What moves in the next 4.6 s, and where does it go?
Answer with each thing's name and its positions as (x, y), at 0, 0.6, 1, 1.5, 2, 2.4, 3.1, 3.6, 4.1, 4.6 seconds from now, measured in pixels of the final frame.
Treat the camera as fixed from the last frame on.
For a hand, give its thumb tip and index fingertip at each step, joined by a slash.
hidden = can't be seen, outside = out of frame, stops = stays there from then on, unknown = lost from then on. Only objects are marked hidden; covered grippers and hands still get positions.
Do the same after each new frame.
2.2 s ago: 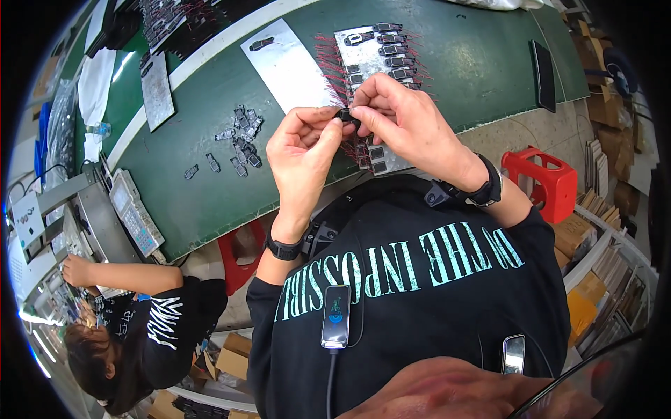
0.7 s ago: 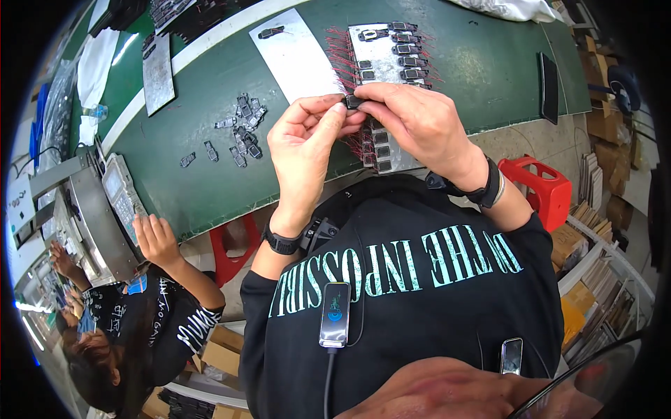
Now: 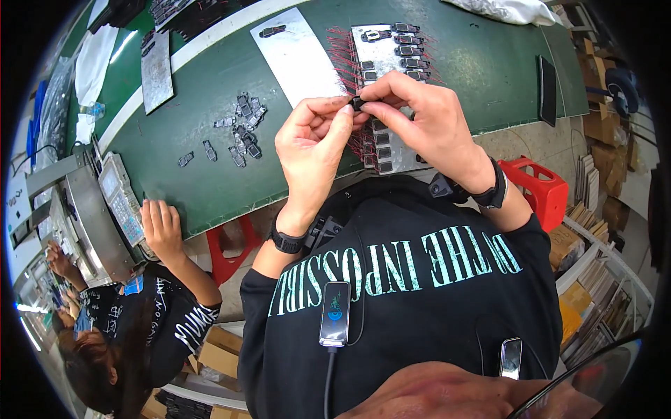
black plastic housing: (356, 104) (359, 104) (360, 104) (361, 96) (371, 51) (371, 49) hidden hidden hidden (378, 49)
left hand: (347, 110)/(344, 100) (349, 108)/(347, 99) (349, 104)/(346, 100) (363, 107)/(345, 96) (341, 102)/(328, 80) (314, 117)/(314, 103) (208, 149)/(206, 142) (240, 109)/(231, 104) (247, 100)/(241, 92) (301, 85)/(305, 78)
right hand: (374, 109)/(371, 97) (375, 104)/(375, 99) (374, 107)/(367, 97) (374, 100)/(363, 85) (385, 50)/(381, 44) (393, 45)/(391, 40) (387, 65)/(379, 55) (378, 59)/(365, 52) (371, 56)/(351, 46) (382, 81)/(368, 69)

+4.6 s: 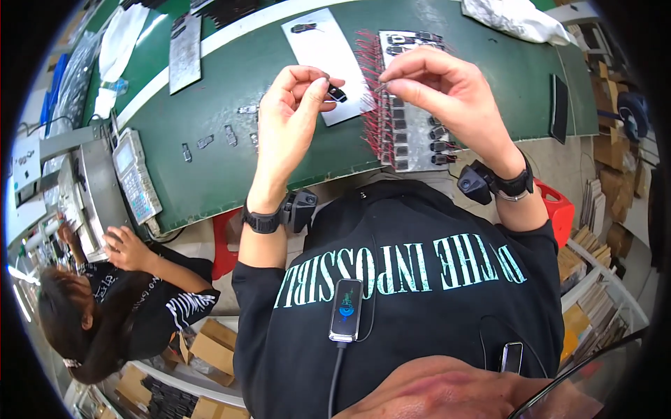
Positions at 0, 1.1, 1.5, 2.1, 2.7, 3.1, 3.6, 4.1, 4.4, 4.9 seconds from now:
black plastic housing: (335, 92) (368, 103) (366, 103) (366, 111) (371, 119) (379, 124) (394, 107) (398, 81) hidden hidden
small speaker with red wires: (384, 86) (386, 105) (370, 101) (369, 110) (373, 119) (379, 124) (394, 107) (398, 81) hidden hidden
left hand: (325, 81)/(329, 75) (354, 120)/(354, 98) (367, 119)/(359, 93) (362, 123)/(355, 98) (368, 131)/(367, 107) (375, 133)/(375, 118) (374, 127)/(369, 116) (312, 129)/(313, 121) (261, 110)/(257, 106) (254, 84)/(254, 73)
right hand: (400, 83)/(388, 71) (398, 106)/(390, 96) (382, 104)/(378, 95) (382, 113)/(376, 104) (380, 119)/(378, 110) (386, 126)/(380, 106) (404, 105)/(406, 100) (409, 83)/(408, 77) (399, 92)/(394, 85) (378, 65)/(362, 56)

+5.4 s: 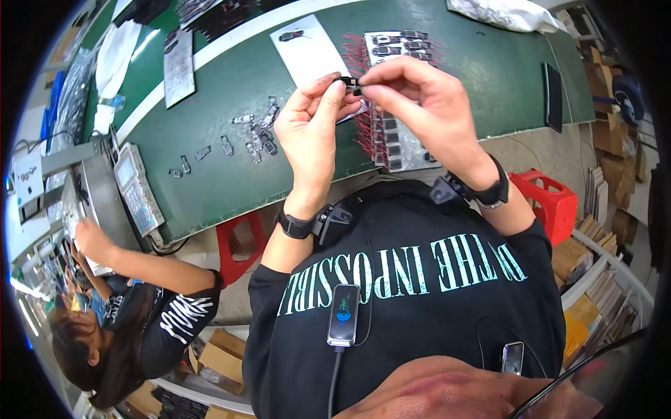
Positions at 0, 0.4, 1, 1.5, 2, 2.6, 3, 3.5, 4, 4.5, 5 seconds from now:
black plastic housing: (347, 82) (371, 104) (373, 109) (369, 107) (373, 107) (391, 117) (404, 100) hidden hidden hidden hidden
small speaker with red wires: (356, 90) (372, 103) (373, 108) (369, 105) (373, 106) (390, 115) (401, 98) hidden hidden hidden hidden
black plastic housing: hidden hidden hidden hidden hidden hidden hidden hidden hidden (287, 118) (369, 132)
left hand: (333, 85)/(336, 75) (358, 108)/(361, 97) (363, 113)/(365, 104) (361, 112)/(358, 106) (362, 108)/(362, 101) (380, 125)/(377, 109) (344, 126)/(345, 109) (317, 126)/(319, 112) (283, 130)/(277, 122) (287, 127)/(282, 115) (366, 144)/(367, 120)
right hand: (375, 95)/(366, 81) (386, 106)/(385, 98) (385, 108)/(386, 104) (382, 104)/(383, 93) (380, 109)/(375, 102) (407, 114)/(407, 108) (421, 101)/(422, 94) unknown

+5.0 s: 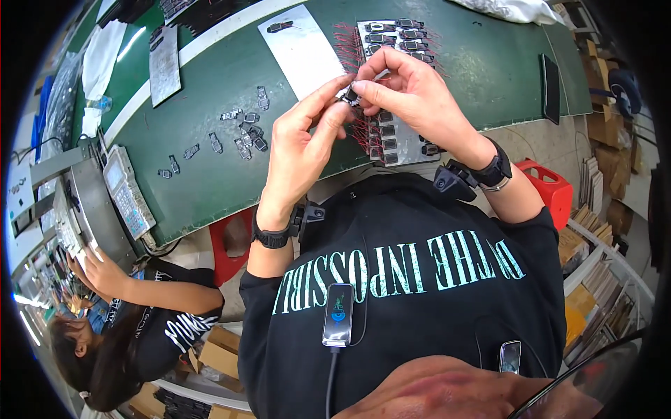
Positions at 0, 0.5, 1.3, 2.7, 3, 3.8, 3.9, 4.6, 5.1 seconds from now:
black plastic housing: (349, 96) (347, 96) (355, 97) (381, 78) (387, 72) stops
small speaker with red wires: (356, 92) (358, 85) (358, 93) (379, 78) (384, 72) stops
black plastic housing: hidden hidden hidden hidden hidden (267, 89) (281, 85) (340, 90) (348, 99)
left hand: (346, 110)/(346, 84) (353, 109)/(342, 80) (361, 107)/(349, 74) (335, 107)/(328, 78) (245, 104)/(242, 97) (272, 98)/(259, 96) (285, 97)/(273, 90) (341, 104)/(327, 79) (347, 113)/(336, 92)
right hand: (358, 87)/(360, 83) (365, 82)/(369, 77) (364, 86)/(365, 83) (398, 73)/(400, 67) (392, 90)/(392, 84) (394, 89)/(389, 78) (393, 91)/(388, 78) (363, 87)/(352, 76) (359, 96)/(353, 86)

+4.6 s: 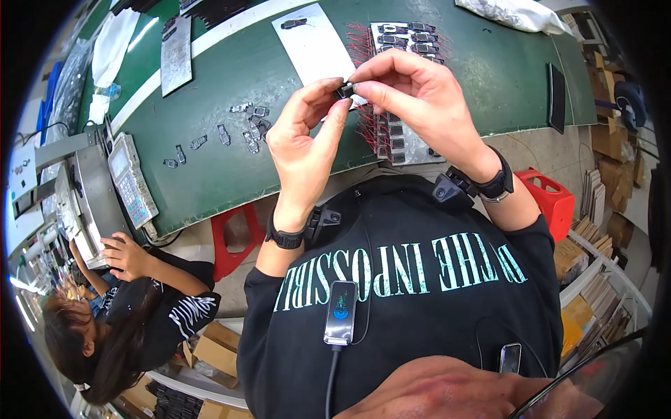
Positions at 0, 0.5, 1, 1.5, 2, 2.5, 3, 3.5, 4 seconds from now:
black plastic housing: (345, 91) (352, 100) (364, 119) (357, 112) (387, 90) stops
small speaker with red wires: (348, 89) (354, 100) (364, 119) (354, 112) (383, 91) stops
black plastic housing: hidden hidden hidden hidden hidden hidden hidden (267, 137) (336, 87)
small speaker with red wires: hidden hidden hidden hidden hidden (409, 84) (380, 90) (362, 101) (339, 85)
left hand: (345, 105)/(333, 80) (350, 114)/(341, 93) (358, 126)/(351, 109) (344, 113)/(343, 102) (373, 90)/(371, 84) (319, 94)/(310, 87) (281, 128)/(268, 120) (271, 143)/(263, 134) (341, 100)/(331, 75)
right hand: (367, 90)/(357, 78) (363, 98)/(357, 88) (373, 120)/(370, 112) (405, 116)/(402, 103) (425, 106)/(417, 85) (421, 80)/(411, 70) (396, 84)/(381, 73) (380, 92)/(372, 87) (348, 80)/(350, 78)

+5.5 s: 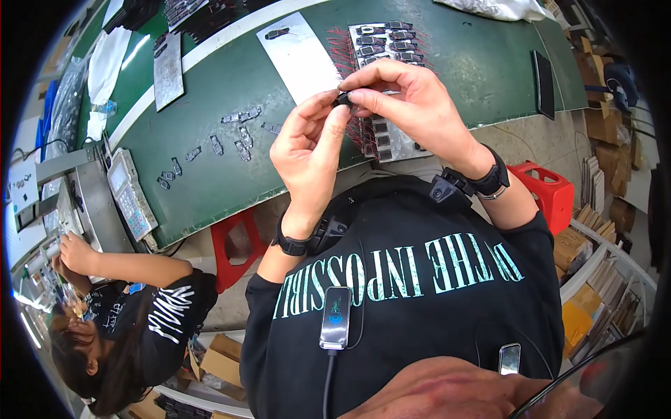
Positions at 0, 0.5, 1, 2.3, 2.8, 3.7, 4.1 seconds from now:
black plastic housing: (343, 100) (309, 104) (337, 97) (369, 100) (369, 100) hidden hidden
small speaker with red wires: (344, 98) (305, 106) (333, 99) (364, 101) (364, 101) hidden hidden
black plastic housing: hidden hidden hidden hidden (279, 111) (349, 98) (349, 98)
small speaker with red wires: hidden hidden hidden (408, 77) (380, 86) (352, 98) (352, 98)
left hand: (340, 111)/(327, 92) (294, 109)/(295, 101) (322, 100)/(320, 93) (287, 122)/(285, 112) (283, 120)/(285, 104) (335, 100)/(340, 85) unknown
right hand: (358, 95)/(347, 89) (387, 102)/(380, 85) (385, 121)/(384, 110) (417, 74)/(409, 67) (389, 84)/(384, 75) (363, 97)/(359, 89) (363, 97)/(361, 90)

